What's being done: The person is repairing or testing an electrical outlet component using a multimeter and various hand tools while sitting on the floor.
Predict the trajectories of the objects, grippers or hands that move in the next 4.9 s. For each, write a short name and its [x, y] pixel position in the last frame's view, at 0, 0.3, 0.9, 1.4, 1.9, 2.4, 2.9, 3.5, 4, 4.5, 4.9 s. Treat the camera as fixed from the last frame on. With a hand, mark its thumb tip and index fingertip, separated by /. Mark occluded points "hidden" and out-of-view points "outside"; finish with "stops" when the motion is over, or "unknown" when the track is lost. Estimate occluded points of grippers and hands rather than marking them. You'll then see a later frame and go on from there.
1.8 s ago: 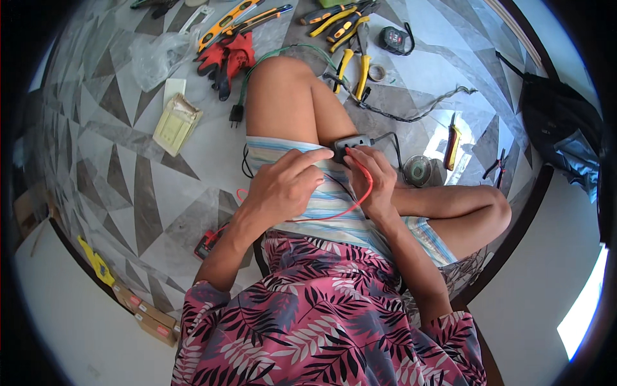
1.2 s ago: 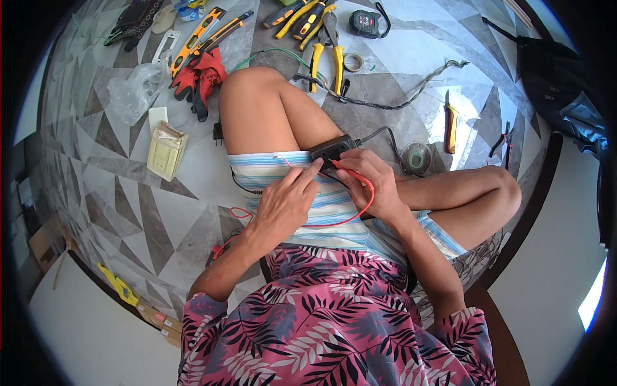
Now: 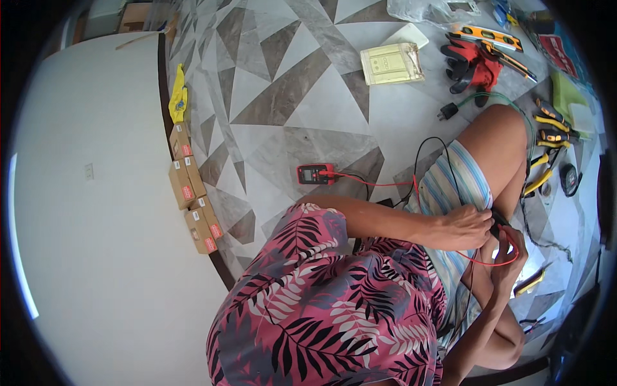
red multimeter probe: [509, 238] [511, 238] [510, 235] [503, 246] [480, 250] [481, 245] [486, 250] [485, 249] [483, 249] [477, 242] [478, 239]
right hand: [504, 233]/[505, 228] [505, 234]/[506, 228] [503, 232]/[505, 226] [493, 239]/[503, 231] [482, 239]/[488, 239] [480, 242]/[486, 233] [488, 238]/[492, 233] [488, 237]/[492, 235] [486, 237]/[492, 234] [478, 238]/[484, 231] [476, 237]/[485, 229]

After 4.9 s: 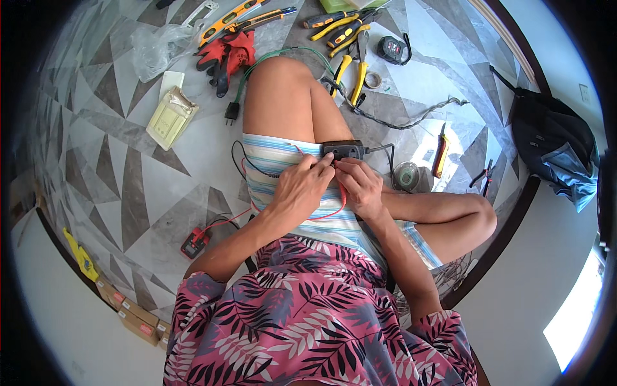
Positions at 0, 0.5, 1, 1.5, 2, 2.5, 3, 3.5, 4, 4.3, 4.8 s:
red multimeter probe: [340, 181] [346, 184] [361, 174] [374, 163] [377, 160] [376, 168] [377, 166] [374, 167] [364, 183] [357, 185] [367, 179]
black multimeter probe: [281, 178] [278, 178] [285, 175] [314, 170] [316, 169] [312, 170] [313, 170] [312, 171] [288, 177] [298, 173] [311, 168]
left hand: [319, 182]/[324, 171] [318, 182]/[323, 170] [319, 183]/[324, 172] [341, 182]/[339, 173] [343, 184]/[340, 174] [342, 182]/[338, 176] [340, 185]/[338, 174] [339, 184]/[336, 176] [324, 183]/[327, 172] [326, 185]/[328, 173] [338, 182]/[335, 174]
right hand: [339, 181]/[337, 169] [340, 178]/[342, 171] [352, 168]/[361, 163] [367, 156]/[366, 152] [368, 154]/[368, 151] [366, 159]/[366, 156] [368, 159]/[367, 153] [365, 160]/[366, 155] [357, 181]/[365, 175] [354, 179]/[355, 171] [360, 171]/[364, 165]

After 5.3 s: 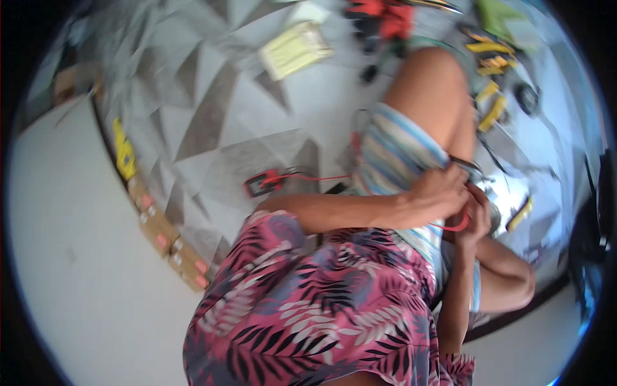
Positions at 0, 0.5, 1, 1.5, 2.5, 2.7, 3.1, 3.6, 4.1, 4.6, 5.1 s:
black extension socket block: [465, 167] [461, 166] [457, 163] [457, 162] [455, 160] [454, 160] [455, 162] [456, 163] [456, 163] [457, 166] [454, 170]
red multimeter probe: [468, 207] [458, 196] [455, 191] [452, 189] [452, 186] [451, 186] [450, 187] [452, 188] [453, 191] [460, 201] [472, 202]
black multimeter probe: [410, 159] [399, 152] hidden hidden hidden hidden hidden hidden hidden hidden [393, 157]
left hand: [449, 200]/[452, 190] [432, 177]/[439, 173] [430, 172]/[443, 164] [431, 172]/[448, 160] [429, 170]/[447, 156] [427, 170]/[450, 158] [429, 172]/[450, 161] [432, 175]/[452, 159] [429, 173]/[451, 162] [429, 174]/[450, 160] [425, 186]/[430, 182]
right hand: [458, 200]/[468, 189] [453, 191]/[465, 189] [448, 191]/[461, 185] [444, 189]/[459, 183] [443, 189]/[456, 183] [443, 189]/[455, 182] [442, 190]/[454, 184] [444, 189]/[456, 184] [445, 190]/[457, 185] [455, 193]/[465, 191] [463, 196]/[472, 191]

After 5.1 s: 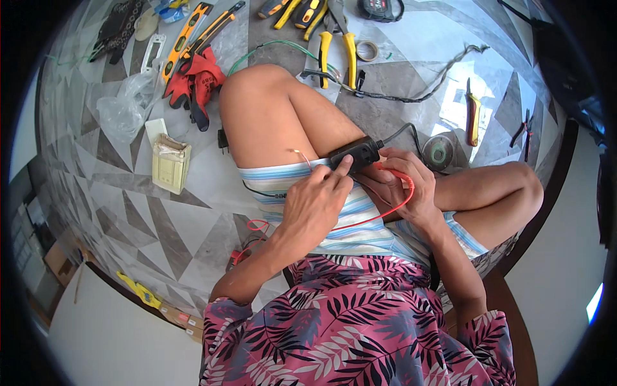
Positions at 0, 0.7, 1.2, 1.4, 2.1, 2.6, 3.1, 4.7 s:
black extension socket block: [353, 156] [348, 159] [366, 151] [370, 149] [378, 146] [353, 152] stops
red multimeter probe: [393, 173] [387, 162] [403, 155] [407, 154] [409, 153] [380, 176] [373, 174] [354, 183]
black multimeter probe: [285, 196] [297, 202] [330, 184] [338, 179] [347, 170] [288, 188] hidden hidden
thin brown wire with stripped copper end: [307, 161] [312, 167] [338, 151] [344, 146] [350, 136] [307, 155] [294, 151] [292, 149]
left hand: [336, 193]/[338, 187] [345, 199]/[345, 187] [365, 191]/[361, 175] [370, 189]/[367, 174] [378, 187]/[372, 171] [339, 184]/[344, 173] [334, 180]/[345, 153] [327, 178]/[343, 150]
right hand: [381, 174]/[385, 163] [382, 164]/[380, 156] [397, 155]/[392, 149] [401, 154]/[396, 148] [404, 151]/[399, 145] [379, 182]/[380, 169] [369, 174]/[372, 166] [351, 184]/[352, 175]

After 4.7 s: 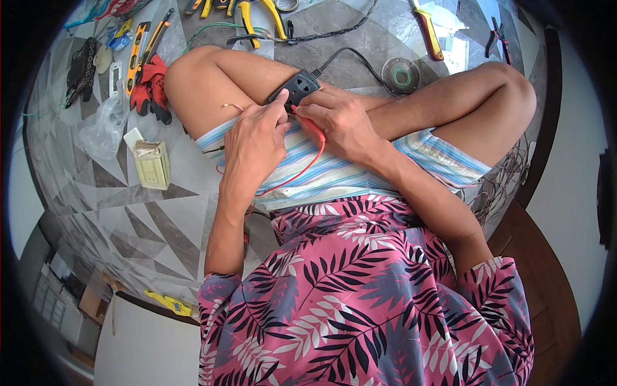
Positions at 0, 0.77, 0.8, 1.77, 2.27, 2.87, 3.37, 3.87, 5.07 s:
red multimeter probe: [308, 123] [308, 121] [308, 121] [309, 121] [309, 121] [309, 122] [309, 122] [312, 145] [298, 152]
black multimeter probe: hidden hidden hidden hidden hidden hidden hidden [246, 155] [230, 160]
thin brown wire with stripped copper end: [237, 108] [238, 106] [238, 106] [238, 105] [239, 105] [239, 105] [260, 115] [284, 126] [265, 145]
left hand: [281, 126]/[288, 93] [282, 124]/[289, 91] [282, 124]/[289, 91] [284, 124]/[286, 91] [282, 123]/[289, 90] [285, 124]/[287, 93] [286, 123]/[288, 95] [282, 148]/[273, 144] [243, 148]/[238, 141]
right hand: [306, 125]/[303, 115] [307, 124]/[304, 113] [307, 124]/[304, 113] [306, 123]/[303, 113] [306, 123]/[305, 113] [307, 124]/[304, 114] [307, 123]/[304, 113] [310, 147]/[299, 130] [278, 149]/[275, 145]

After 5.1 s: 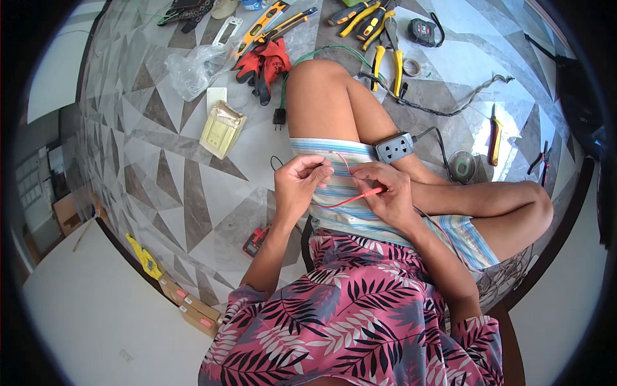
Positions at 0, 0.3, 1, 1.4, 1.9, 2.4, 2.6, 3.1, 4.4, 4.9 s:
black extension socket block: [393, 148] [393, 148] [393, 147] [388, 147] [389, 147] [390, 145] [383, 144] [409, 138] [392, 147] [411, 143]
red multimeter probe: [373, 192] [374, 195] [413, 188] [398, 180] [392, 178] [392, 176] [387, 176] [418, 175] [402, 154] [417, 141]
thin brown wire with stripped copper end: [350, 174] [349, 176] [386, 182] [383, 180] [381, 177] [382, 176] [376, 177] hidden hidden hidden
left hand: [329, 165]/[324, 157] [334, 157]/[332, 153] [368, 169]/[369, 161] [365, 172]/[381, 152] [371, 172]/[379, 152] [370, 169]/[381, 147] [368, 170]/[376, 148] [393, 167]/[388, 161] [378, 174]/[380, 160] [397, 176]/[391, 173]
right hand: [358, 181]/[358, 178] [358, 186]/[357, 182] [398, 185]/[403, 170] [392, 179]/[396, 169] [387, 180]/[391, 169] [390, 180]/[391, 169] [389, 181]/[388, 169] [407, 168]/[406, 159] [394, 155]/[396, 148] [406, 145]/[406, 140]

